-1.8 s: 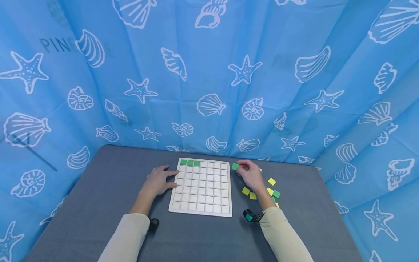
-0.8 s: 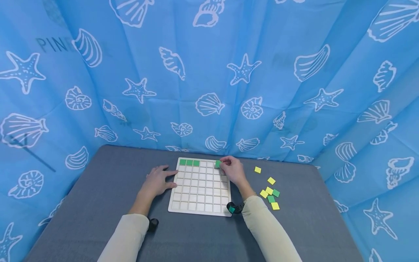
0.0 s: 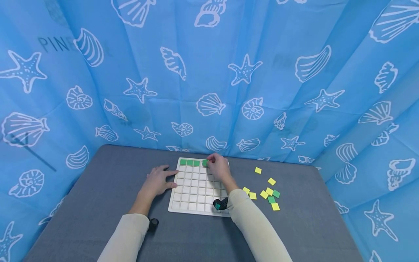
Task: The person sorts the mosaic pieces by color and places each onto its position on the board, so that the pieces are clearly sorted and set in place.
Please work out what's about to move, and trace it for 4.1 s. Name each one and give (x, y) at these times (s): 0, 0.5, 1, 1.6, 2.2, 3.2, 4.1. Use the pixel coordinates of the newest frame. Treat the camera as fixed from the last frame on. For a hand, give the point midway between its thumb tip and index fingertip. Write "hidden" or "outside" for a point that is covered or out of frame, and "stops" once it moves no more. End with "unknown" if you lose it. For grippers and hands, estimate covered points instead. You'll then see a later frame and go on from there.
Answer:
right hand: (211, 161) (209, 162) (208, 166) (209, 166) (213, 168) (229, 176) (251, 178)

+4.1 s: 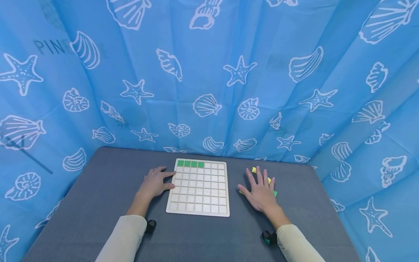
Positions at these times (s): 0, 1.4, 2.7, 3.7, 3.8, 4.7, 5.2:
green square tile: (275, 194) (272, 192) (272, 187) (247, 176) (245, 175) (225, 167) (215, 165)
right hand: (248, 177) (275, 186) (275, 187) (251, 174) (249, 173) (229, 166) (219, 163)

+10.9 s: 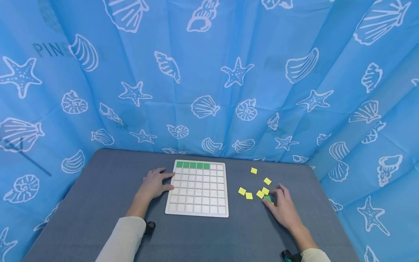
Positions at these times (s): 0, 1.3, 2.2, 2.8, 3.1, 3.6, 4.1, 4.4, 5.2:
green square tile: (267, 199) (261, 188) (242, 174) (228, 170) (223, 168) (214, 166) stops
right hand: (272, 197) (263, 188) (246, 173) (233, 169) (228, 166) (220, 164) (217, 165) stops

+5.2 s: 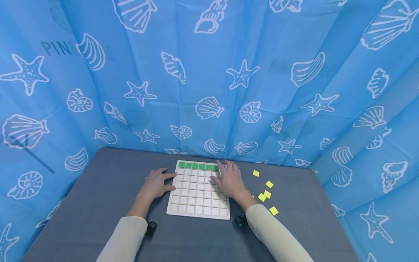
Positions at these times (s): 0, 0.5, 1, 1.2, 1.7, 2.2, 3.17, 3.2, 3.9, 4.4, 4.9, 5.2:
yellow square tile: (243, 194) (243, 194) (243, 194) (243, 194) (243, 194) (243, 194) (244, 193) (244, 193) (236, 186) (223, 180) (211, 177) (205, 175)
right hand: (219, 169) (219, 174) (222, 178) (225, 179) (235, 181) (243, 187) (247, 195) (247, 194) (238, 186) (227, 179) (216, 175) (209, 174)

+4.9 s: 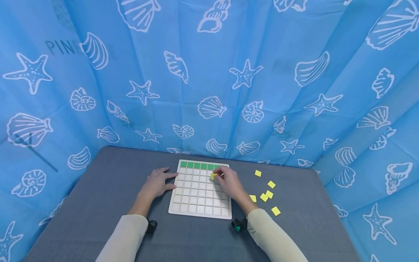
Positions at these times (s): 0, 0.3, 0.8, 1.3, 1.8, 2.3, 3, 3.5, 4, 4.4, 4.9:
yellow square tile: (213, 176) (207, 175) (195, 170) (186, 169) (182, 169) stops
right hand: (218, 175) (211, 173) (200, 169) (191, 167) (188, 168) (187, 169) (188, 168) (188, 169) (194, 173) unknown

